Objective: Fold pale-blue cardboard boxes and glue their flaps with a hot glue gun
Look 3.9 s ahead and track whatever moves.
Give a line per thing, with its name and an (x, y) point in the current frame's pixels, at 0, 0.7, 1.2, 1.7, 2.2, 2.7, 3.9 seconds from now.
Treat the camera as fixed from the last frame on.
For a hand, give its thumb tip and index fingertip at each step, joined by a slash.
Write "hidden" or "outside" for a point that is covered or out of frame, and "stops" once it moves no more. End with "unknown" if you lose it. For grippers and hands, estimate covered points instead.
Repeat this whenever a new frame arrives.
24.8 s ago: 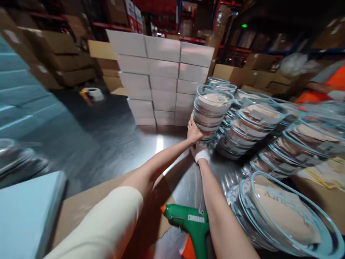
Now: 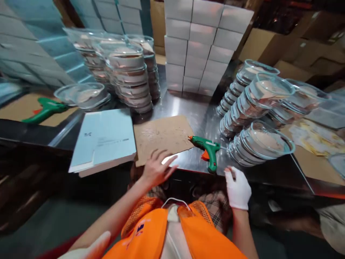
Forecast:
green hot glue gun: (208, 148) (209, 137) (211, 147) (206, 146) (217, 146) (224, 151) (211, 153)
flat pale-blue box blank: (105, 138) (105, 138) (105, 138) (105, 138) (105, 138) (105, 138) (90, 129)
left hand: (172, 161)/(173, 154) (172, 164)/(174, 157) (174, 166)/(177, 157) (174, 165)/(176, 158) (174, 165)/(176, 158) (175, 164)/(176, 159) (62, 129)/(51, 127)
right hand: (227, 169)/(228, 167) (199, 151)/(208, 147) (205, 160)/(204, 163) (202, 157)/(206, 160) (210, 156)/(210, 158) (222, 161)/(217, 158) (213, 157)/(214, 161)

